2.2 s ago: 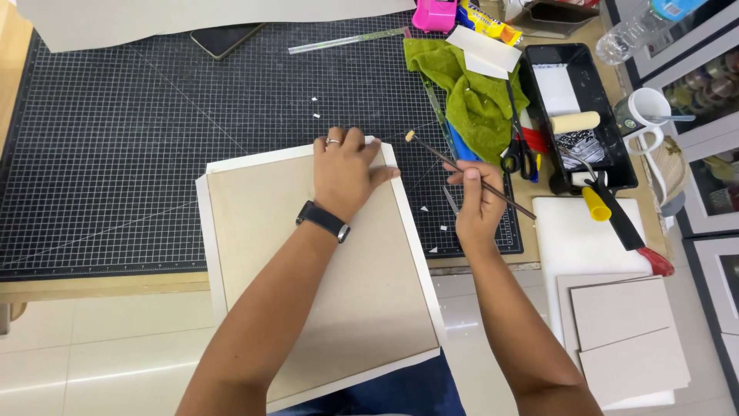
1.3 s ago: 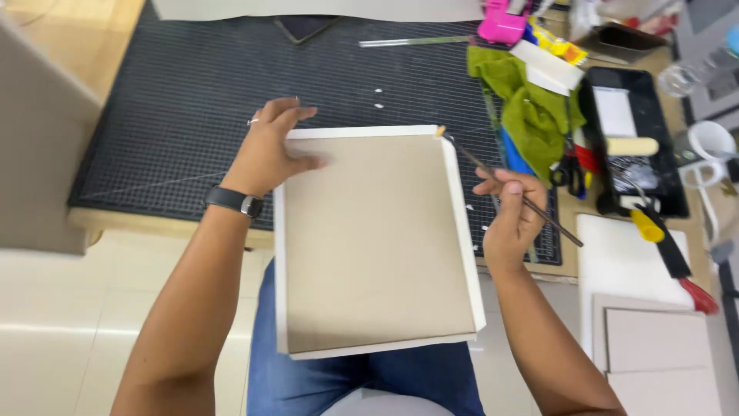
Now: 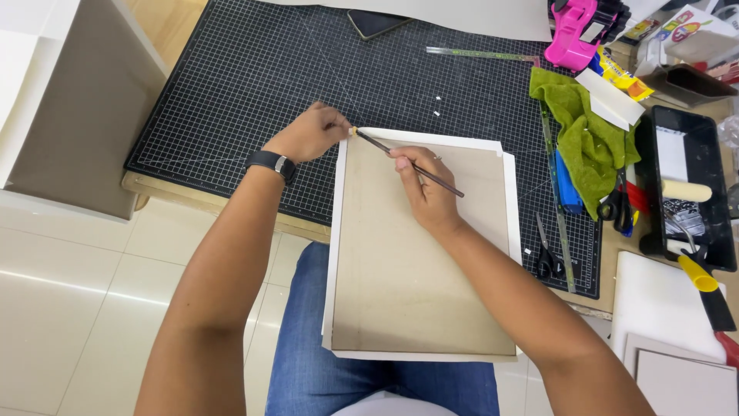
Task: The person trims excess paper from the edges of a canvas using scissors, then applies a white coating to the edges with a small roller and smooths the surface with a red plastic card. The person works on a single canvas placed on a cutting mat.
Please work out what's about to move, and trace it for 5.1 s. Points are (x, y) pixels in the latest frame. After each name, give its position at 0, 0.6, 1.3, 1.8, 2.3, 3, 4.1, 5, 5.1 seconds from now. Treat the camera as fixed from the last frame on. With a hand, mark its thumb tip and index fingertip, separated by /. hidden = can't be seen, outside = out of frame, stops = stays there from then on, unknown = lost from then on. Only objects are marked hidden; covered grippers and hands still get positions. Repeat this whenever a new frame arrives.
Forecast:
beige canvas board with white edges: (423, 245) (425, 246) (418, 244) (410, 247) (373, 238) (370, 236) (372, 211) (368, 192) (368, 192)
thin brown paintbrush: (409, 163) (404, 160) (489, 161) (688, 234) outside outside (720, 259) stops
left hand: (349, 131)/(351, 130) (352, 148)/(348, 131) (344, 154)/(345, 141) (337, 157)/(345, 145) (334, 151)/(334, 143) (343, 239)/(310, 190) (368, 140)/(339, 78) (527, 140)/(549, 118) (548, 155)/(571, 141)
right hand: (403, 158)/(394, 153) (396, 155)/(387, 150) (491, 154)/(475, 145) (704, 235)/(694, 229) outside outside (444, 331)/(488, 270) (589, 186)/(600, 179) (571, 175)/(600, 167)

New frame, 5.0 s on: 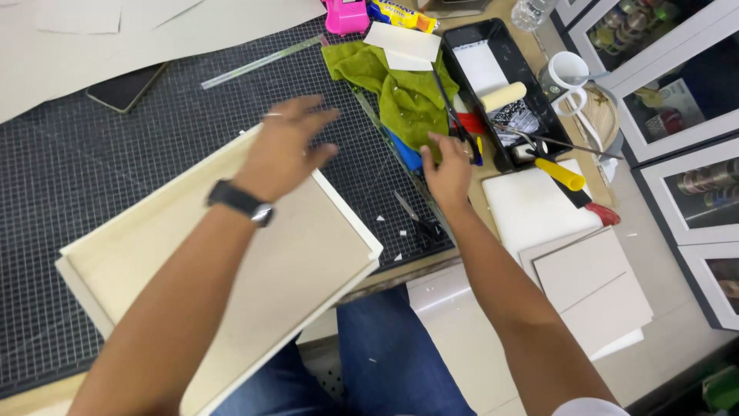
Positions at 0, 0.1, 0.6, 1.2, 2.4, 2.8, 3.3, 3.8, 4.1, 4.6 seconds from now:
red plastic card: (469, 122) (469, 122) (469, 122) (469, 122) hidden hidden (462, 114) (353, 229) (350, 254) (288, 167)
left hand: (330, 148)/(336, 116) (369, 141)/(382, 116) (398, 143)/(397, 146) (359, 164)/(384, 163) (353, 250)/(370, 240) (353, 250)/(369, 240) (353, 247)/(369, 237) (302, 212)/(291, 188) stops
right hand: (426, 144)/(432, 131) (409, 138)/(428, 119) (397, 150)/(408, 142) (434, 154)/(458, 137) (457, 130)/(447, 100) (463, 140)/(457, 103) (461, 123)/(469, 115) (351, 240)/(354, 218) (362, 255)/(343, 244) (304, 166)/(280, 158)

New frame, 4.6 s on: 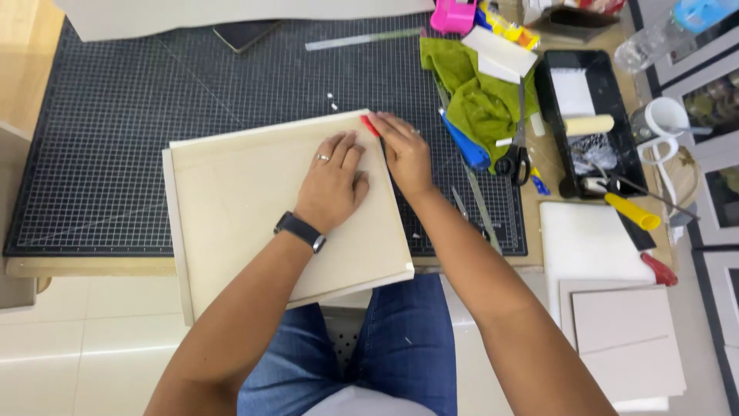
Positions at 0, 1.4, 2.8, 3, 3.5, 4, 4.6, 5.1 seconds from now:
beige canvas board with white edges: (289, 214) (273, 202) (266, 203) (264, 202) (255, 195) stops
thin brown paintbrush: (644, 193) (644, 193) (684, 190) (690, 186) outside outside (716, 187) (699, 186)
red plastic card: (371, 126) (441, 235) (496, 234) stops
small yellow-handled roller: (627, 208) (627, 208) (627, 208) (627, 208) (627, 208) (588, 207) (595, 214) (618, 183)
black-handled roller: (612, 188) (612, 188) (612, 188) (612, 188) (612, 188) (612, 188) (644, 171) (634, 202)
left hand: (365, 177)/(361, 149) (401, 199)/(388, 152) (410, 204)/(404, 157) (411, 204)/(405, 157) (645, 246)/(696, 250) (607, 234)/(613, 228) (630, 203)/(650, 194) (586, 189)/(610, 201)
right hand: (384, 131)/(367, 116) (442, 228)/(455, 197) (726, 208)/(700, 191) (720, 189)/(693, 182) outside outside/(732, 200) (706, 191)/(683, 189) (687, 188)/(667, 188)

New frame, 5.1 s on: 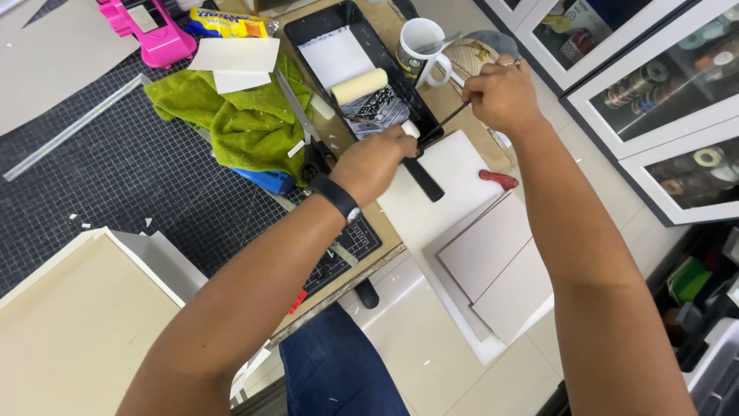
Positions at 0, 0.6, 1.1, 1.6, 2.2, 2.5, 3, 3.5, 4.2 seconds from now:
thin brown paintbrush: (464, 106) (438, 143) stops
small yellow-handled roller: (404, 139) (388, 155) (365, 157) (320, 149) (307, 148) (328, 155) (369, 146) (388, 93) (366, 84)
black-handled roller: (410, 165) (410, 165) (386, 153) (389, 150) (406, 203) (405, 216) (369, 210) stops
left hand: (382, 160)/(410, 158) (375, 177)/(397, 175) (363, 171)/(368, 169) (299, 177)/(332, 166) (302, 165)/(312, 143) (319, 180)/(318, 157) (374, 226)/(340, 155) (275, 280)/(286, 305) (322, 414)/(331, 391)
right hand: (479, 94)/(465, 102) (419, 144)/(422, 135) (399, 180)/(404, 142) (408, 170)/(404, 149) (427, 242)/(426, 211) (406, 229)/(420, 201) (376, 145)/(376, 141) (396, 115)/(404, 89) (376, 95)/(370, 89)

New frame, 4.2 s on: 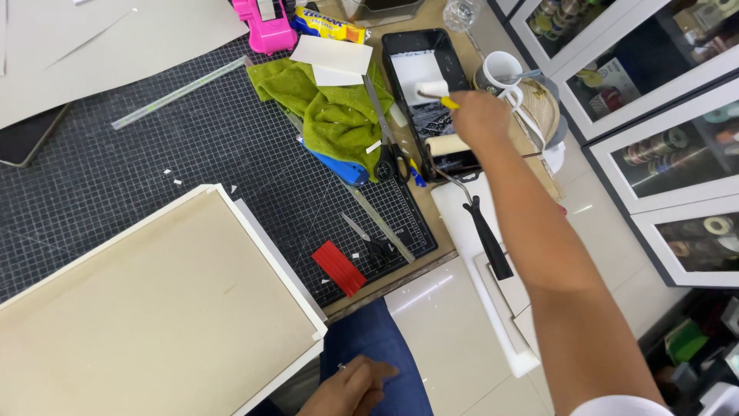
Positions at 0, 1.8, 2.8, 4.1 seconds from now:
beige canvas board with white edges: (156, 314) (156, 314) (153, 340) (196, 308)
small yellow-handled roller: (450, 103) (463, 106) (467, 110) (292, 245)
right hand: (456, 114)/(449, 108) (466, 116)/(464, 105) (471, 120)/(471, 108) (304, 266)/(294, 236)

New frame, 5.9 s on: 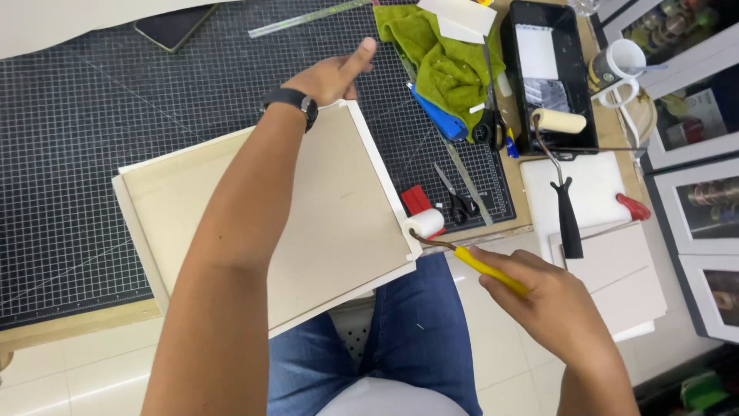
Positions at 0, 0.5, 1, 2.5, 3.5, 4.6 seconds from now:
small yellow-handled roller: (466, 255) (439, 225) (457, 259) (475, 273) (450, 252) (468, 271)
left hand: (365, 45)/(371, 67) (422, 103)/(398, 102) (358, 209)/(413, 140) (363, 214)/(416, 168) (353, 210)/(417, 151) (367, 230)/(419, 177)
right hand: (487, 283)/(469, 247) (452, 250)/(440, 215) (471, 285)/(459, 248) (494, 299)/(480, 273) (470, 280)/(454, 243) (488, 298)/(472, 271)

